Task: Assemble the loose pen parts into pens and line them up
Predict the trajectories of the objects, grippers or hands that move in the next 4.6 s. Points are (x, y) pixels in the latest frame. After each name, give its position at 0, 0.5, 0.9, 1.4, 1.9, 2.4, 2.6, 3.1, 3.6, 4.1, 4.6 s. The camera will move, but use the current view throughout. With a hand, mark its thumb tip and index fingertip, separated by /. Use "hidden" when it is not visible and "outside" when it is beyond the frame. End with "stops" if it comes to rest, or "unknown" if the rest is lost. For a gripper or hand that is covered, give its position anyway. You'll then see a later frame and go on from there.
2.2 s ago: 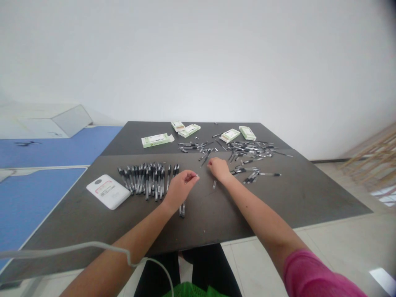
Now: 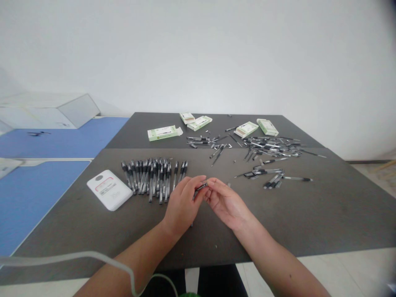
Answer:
clear pen cap: (200, 187) (199, 185) (202, 185) (207, 187) (206, 185) (208, 183) (207, 187) stops
thin ink refill: hidden hidden hidden hidden hidden hidden hidden hidden hidden (221, 156) (205, 180)
left hand: (205, 188)/(205, 178) (202, 186)/(202, 178) (205, 188)/(208, 181) (209, 192)/(212, 179) (208, 190)/(209, 180) (204, 191)/(211, 178) (202, 187)/(208, 176) (194, 177)/(200, 172) (195, 177)/(200, 171) (196, 177)/(202, 172) (208, 187)/(212, 188)
right hand: (208, 182)/(210, 184) (212, 179)/(205, 179) (209, 181)/(205, 182) (210, 181)/(204, 182) (207, 186)/(202, 181) (207, 186)/(204, 174) (207, 184)/(204, 172) (205, 188)/(205, 184) (222, 162)/(219, 162) (218, 157)/(218, 158) (199, 177)/(200, 179)

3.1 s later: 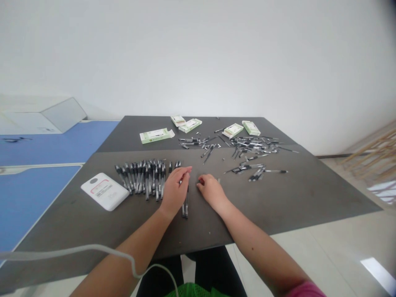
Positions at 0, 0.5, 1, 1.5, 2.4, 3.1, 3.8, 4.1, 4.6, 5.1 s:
clear pen barrel with black grip: (277, 171) (277, 171) (277, 171) (277, 171) (276, 173) (236, 189) (226, 195) (218, 202) (219, 205) (256, 187)
thin ink refill: hidden hidden (211, 155) (197, 176) (186, 171) (188, 175) (198, 180) (204, 189) hidden hidden
left hand: (188, 174)/(193, 170) (188, 174)/(193, 169) (189, 174)/(194, 169) (200, 182)/(203, 183) (192, 173)/(192, 176) (195, 176)/(194, 176) (208, 192)/(211, 182) (208, 190)/(210, 191) (213, 185)/(213, 180) (228, 158)/(224, 157)
right hand: (198, 185)/(197, 182) (212, 161)/(210, 161) (208, 156)/(208, 157) (191, 173)/(193, 175) (277, 174)/(275, 176) (234, 190)/(236, 190) (223, 195)/(227, 196) (216, 202)/(219, 200) (217, 209)/(210, 204) (252, 195)/(245, 190)

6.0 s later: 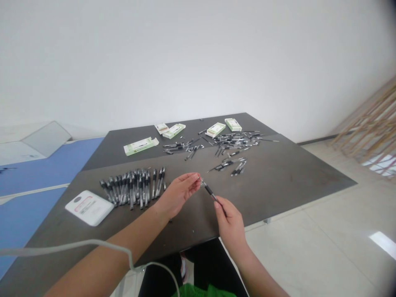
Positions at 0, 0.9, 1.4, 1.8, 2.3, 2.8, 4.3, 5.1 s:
capped black gel pen: (170, 190) (170, 190) (170, 190) (170, 190) (170, 190) (170, 190) (170, 190) (160, 187)
capped black gel pen: (161, 201) (161, 201) (161, 201) (161, 201) (161, 201) (161, 201) hidden (157, 187)
clear pen barrel with black grip: (213, 196) (208, 204) (207, 209) (206, 208) (216, 198) (208, 205) (202, 204) (167, 188)
clear pen cap: hidden hidden hidden hidden (184, 186) (191, 179) (195, 191) (166, 179)
small silver pen tip: (200, 178) (201, 189) (201, 191) (201, 190) (213, 182) (201, 190) hidden hidden
left hand: (198, 176)/(200, 177) (202, 188)/(206, 191) (203, 190)/(208, 195) (202, 191)/(209, 196) (188, 182)/(184, 186) (191, 176)/(194, 174) (193, 186)/(201, 186) (167, 205)/(170, 194)
right hand: (216, 205)/(210, 200) (211, 208)/(208, 207) (210, 210)/(203, 217) (206, 211)/(203, 212) (218, 199)/(212, 201) (209, 211)/(202, 209) (204, 209)/(197, 208) (172, 191)/(168, 186)

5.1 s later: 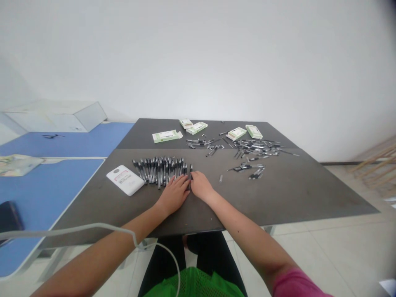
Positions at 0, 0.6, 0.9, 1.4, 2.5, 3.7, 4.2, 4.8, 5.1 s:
thin ink refill: hidden hidden (236, 168) (236, 168) (201, 184) (199, 178) (200, 180) hidden hidden
clear pen barrel with black grip: hidden hidden hidden hidden (233, 170) (216, 193) (216, 194) (252, 197) (253, 198)
left hand: (188, 192)/(191, 183) (198, 173)/(201, 176) (187, 170)/(193, 170) (190, 172)/(196, 171) (201, 178)/(203, 178) (189, 168)/(190, 169) (193, 171)/(194, 172) (217, 159)/(218, 155) (219, 146)/(219, 146)
right hand: (193, 181)/(189, 176) (251, 177)/(248, 173) (259, 168)/(255, 166) (241, 168)/(236, 166) (202, 184)/(200, 186) (219, 196)/(219, 197) (216, 196)/(214, 196) (246, 198)/(244, 196) (248, 199)/(246, 197)

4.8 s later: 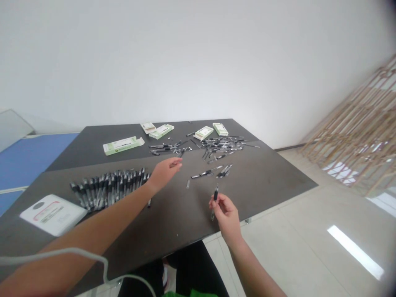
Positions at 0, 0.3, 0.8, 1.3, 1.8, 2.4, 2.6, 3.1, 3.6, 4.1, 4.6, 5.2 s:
clear pen barrel with black grip: (215, 202) (219, 201) (219, 199) (219, 199) (203, 217) (191, 234) (190, 248) (191, 246) (194, 245) (196, 242) (196, 237) (203, 231)
small silver pen tip: hidden hidden hidden (185, 140) (186, 188) (181, 211) (181, 212) (184, 211) (186, 211) (191, 208) (190, 210) (198, 205)
left hand: (181, 165)/(182, 160) (185, 150)/(186, 149) (193, 149)/(193, 146) (190, 143)/(188, 141) (184, 185)/(185, 186) (183, 211)/(184, 213) (182, 211)/(186, 213) (187, 214)/(191, 218) (188, 211)/(195, 218) (191, 207)/(199, 211) (194, 210)/(197, 213) (195, 195)/(201, 192)
right hand: (212, 203)/(211, 201) (216, 202)/(214, 199) (217, 202)/(215, 202) (217, 201)/(215, 200) (203, 218)/(200, 219) (189, 232)/(184, 231) (188, 231)/(180, 232) (188, 232)/(185, 232) (191, 229)/(183, 235) (196, 225)/(189, 232) (194, 223)/(188, 233) (202, 220)/(194, 226)

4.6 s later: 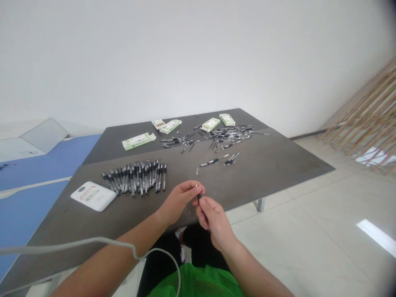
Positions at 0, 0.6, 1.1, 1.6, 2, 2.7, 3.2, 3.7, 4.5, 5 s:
clear pen barrel with black grip: (203, 209) (209, 204) (226, 190) (216, 192) (212, 196) (188, 181) (168, 178) hidden hidden hidden
small silver pen tip: (197, 188) (205, 185) (222, 178) (206, 187) hidden hidden hidden hidden hidden hidden
clear pen cap with black clip: (204, 165) (204, 165) (203, 164) (196, 184) (204, 192) (182, 175) (167, 168) hidden hidden hidden
left hand: (200, 188)/(204, 191) (202, 177)/(207, 175) (204, 166)/(203, 166) (197, 185)/(197, 183) (201, 192)/(202, 190) (153, 180)/(156, 176) (144, 180)/(150, 175) (157, 172)/(167, 174) (162, 177)/(164, 169) (162, 178)/(164, 169)
right hand: (201, 199)/(197, 208) (209, 197)/(202, 203) (225, 188)/(218, 191) (218, 196)/(212, 194) (212, 198)/(207, 197) (190, 188)/(184, 187) (175, 184)/(174, 178) (221, 172)/(223, 166) (232, 161)/(229, 158) (221, 144)/(220, 145)

